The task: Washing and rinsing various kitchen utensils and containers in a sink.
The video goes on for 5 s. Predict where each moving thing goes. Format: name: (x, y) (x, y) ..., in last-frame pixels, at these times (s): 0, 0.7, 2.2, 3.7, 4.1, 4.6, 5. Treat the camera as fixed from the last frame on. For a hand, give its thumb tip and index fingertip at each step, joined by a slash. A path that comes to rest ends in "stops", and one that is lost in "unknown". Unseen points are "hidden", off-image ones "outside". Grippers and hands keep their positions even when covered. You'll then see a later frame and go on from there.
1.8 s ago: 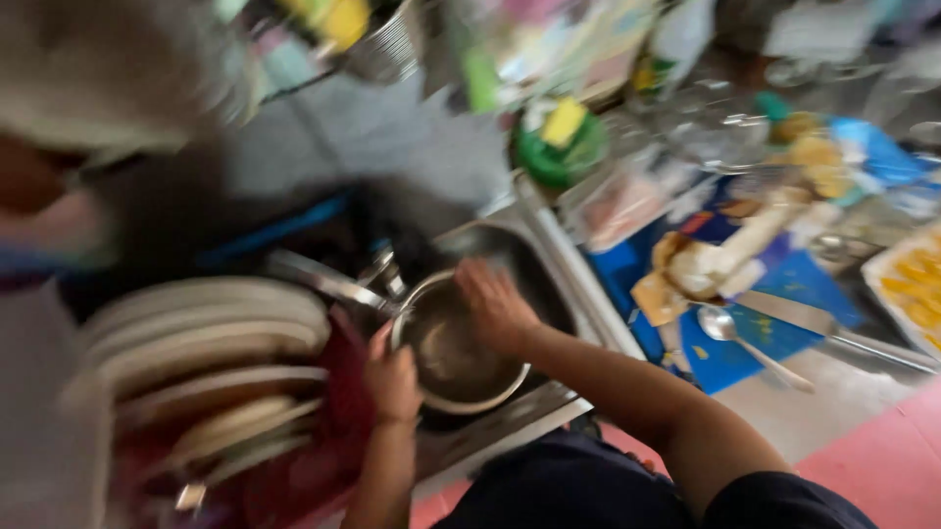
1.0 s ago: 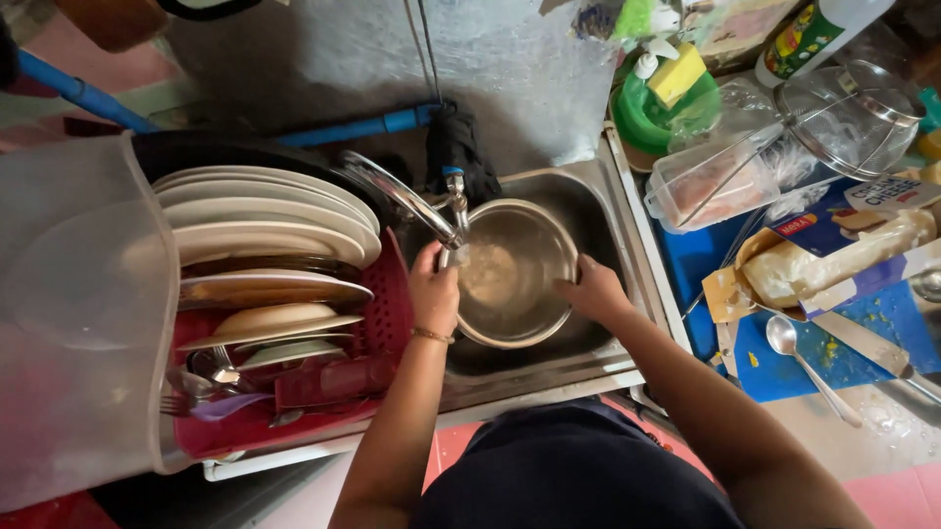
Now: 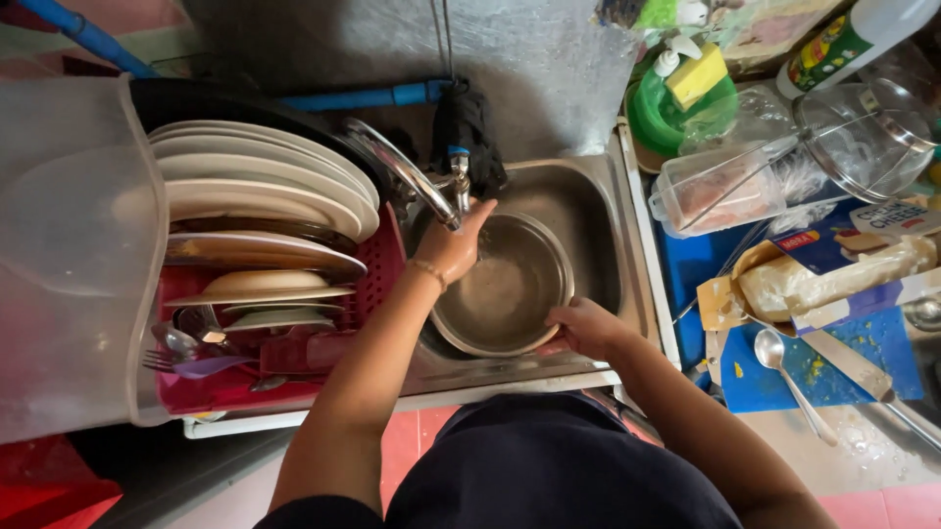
stainless steel mixing bowl: (500, 284) (487, 264) (484, 261) (489, 269) (509, 271) (514, 245) (498, 250)
left hand: (469, 227)/(493, 203) (504, 319)/(513, 322) (521, 303)/(532, 265) (439, 281)/(431, 256) (461, 237)/(458, 225) (463, 217)/(466, 222) (454, 215)/(466, 228)
right hand: (540, 323)/(538, 323) (540, 304)/(526, 304) (527, 305)/(512, 305) (508, 234)/(545, 237) (554, 288)/(556, 295) (561, 285)/(580, 234) (553, 280)/(547, 216)

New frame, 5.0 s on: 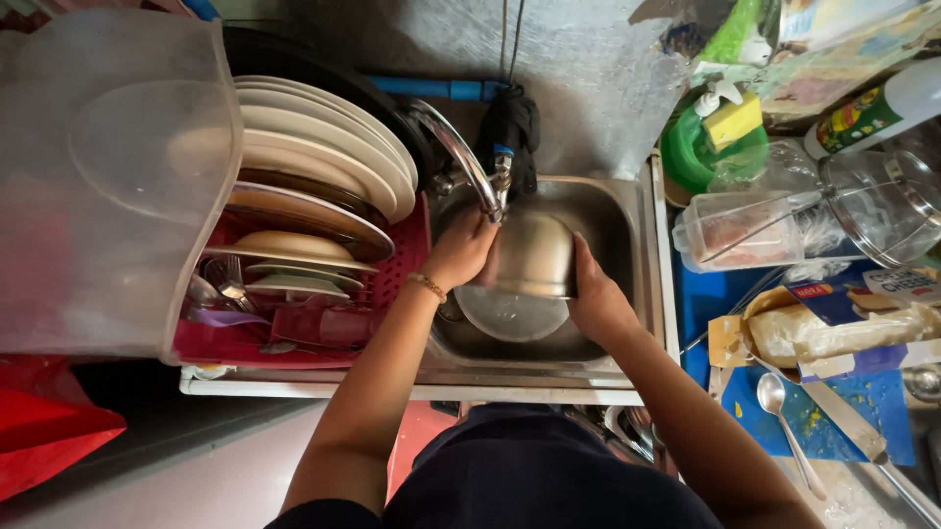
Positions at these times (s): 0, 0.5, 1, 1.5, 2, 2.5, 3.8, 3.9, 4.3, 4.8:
stainless steel mixing bowl: (526, 257) (519, 294) (578, 255) (520, 283) (525, 267) (524, 266) (573, 251) (575, 244) (581, 237) (600, 243)
left hand: (491, 216)/(498, 231) (508, 232)/(519, 227) (496, 233)/(493, 228) (509, 242)/(498, 201) (553, 350)/(528, 341) (538, 333)/(539, 325) (509, 251)/(513, 256) (525, 266)/(521, 264) (526, 261)/(529, 266) (537, 264)/(521, 261)
right hand: (575, 295)/(578, 233) (584, 301)/(574, 261) (599, 307)/(606, 289) (539, 332)/(533, 327) (553, 322)/(551, 312) (559, 321)/(552, 316) (592, 306)/(594, 296) (587, 303)/(592, 284) (596, 299)/(648, 270) (607, 306)/(610, 285)

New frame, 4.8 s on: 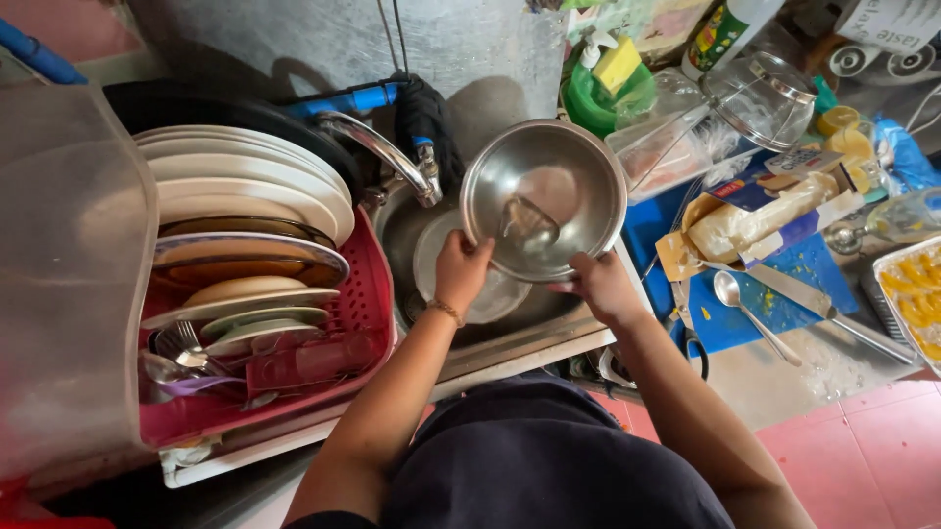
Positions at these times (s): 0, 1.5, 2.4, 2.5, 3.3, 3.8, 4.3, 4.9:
stainless steel mixing bowl: (543, 201) (502, 229) (510, 253) (512, 249) (512, 236) (571, 238) (621, 263) (659, 245)
left hand: (492, 239)/(477, 243) (453, 258)/(446, 262) (458, 235)/(467, 235) (462, 247)/(462, 240) (451, 226)/(465, 222) (522, 262)/(522, 221) (577, 283)/(572, 241) (626, 277)/(612, 229)
right hand: (568, 255)/(564, 237) (501, 314)/(520, 309) (574, 215)/(575, 246) (589, 205)/(575, 230) (654, 286)/(628, 270) outside unknown

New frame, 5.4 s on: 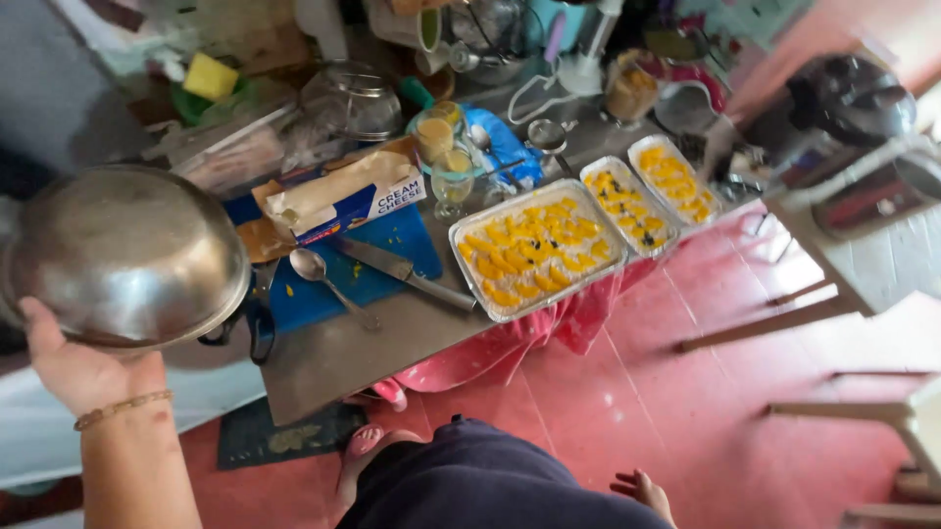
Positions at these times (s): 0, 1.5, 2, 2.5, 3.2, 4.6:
stainless steel mixing bowl: (125, 259) (41, 275) (240, 284) (354, 335) (380, 329) (382, 338)
shiny metal spoon: (329, 285) (348, 282) (425, 288) (435, 250) (378, 245) (390, 262)
cream-smeared metal spoon: (492, 141) (492, 141) (492, 141) (492, 141) (492, 141) (262, 259)
left hand: (27, 300)/(51, 255) outside (241, 334)/(204, 335) (359, 401)/(337, 412) (386, 401)/(379, 378) outside
right hand: (635, 464)/(612, 471) (376, 312)/(377, 293) (445, 326)/(448, 315) (458, 284)/(454, 286) (412, 252)/(412, 251) (247, 312)/(232, 293)

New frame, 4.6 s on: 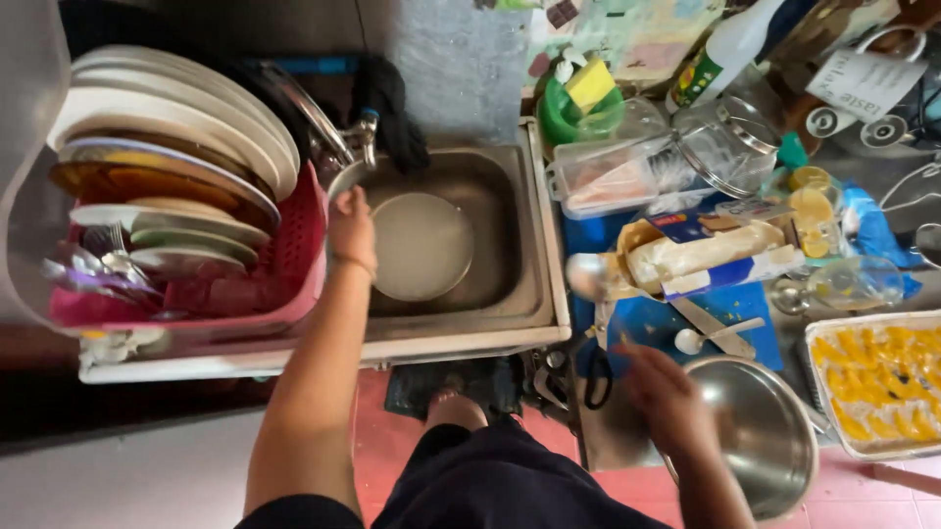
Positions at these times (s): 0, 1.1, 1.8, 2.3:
cream-smeared metal spoon: (603, 301) (376, 177) (364, 193) (396, 206)
left hand: (364, 192)/(365, 189) (386, 186)/(394, 178) (364, 191)/(367, 190) (327, 170)/(345, 157)
right hand: (639, 382)/(617, 352) (390, 208)/(382, 214) (375, 221)/(372, 207) (406, 236)/(399, 217)

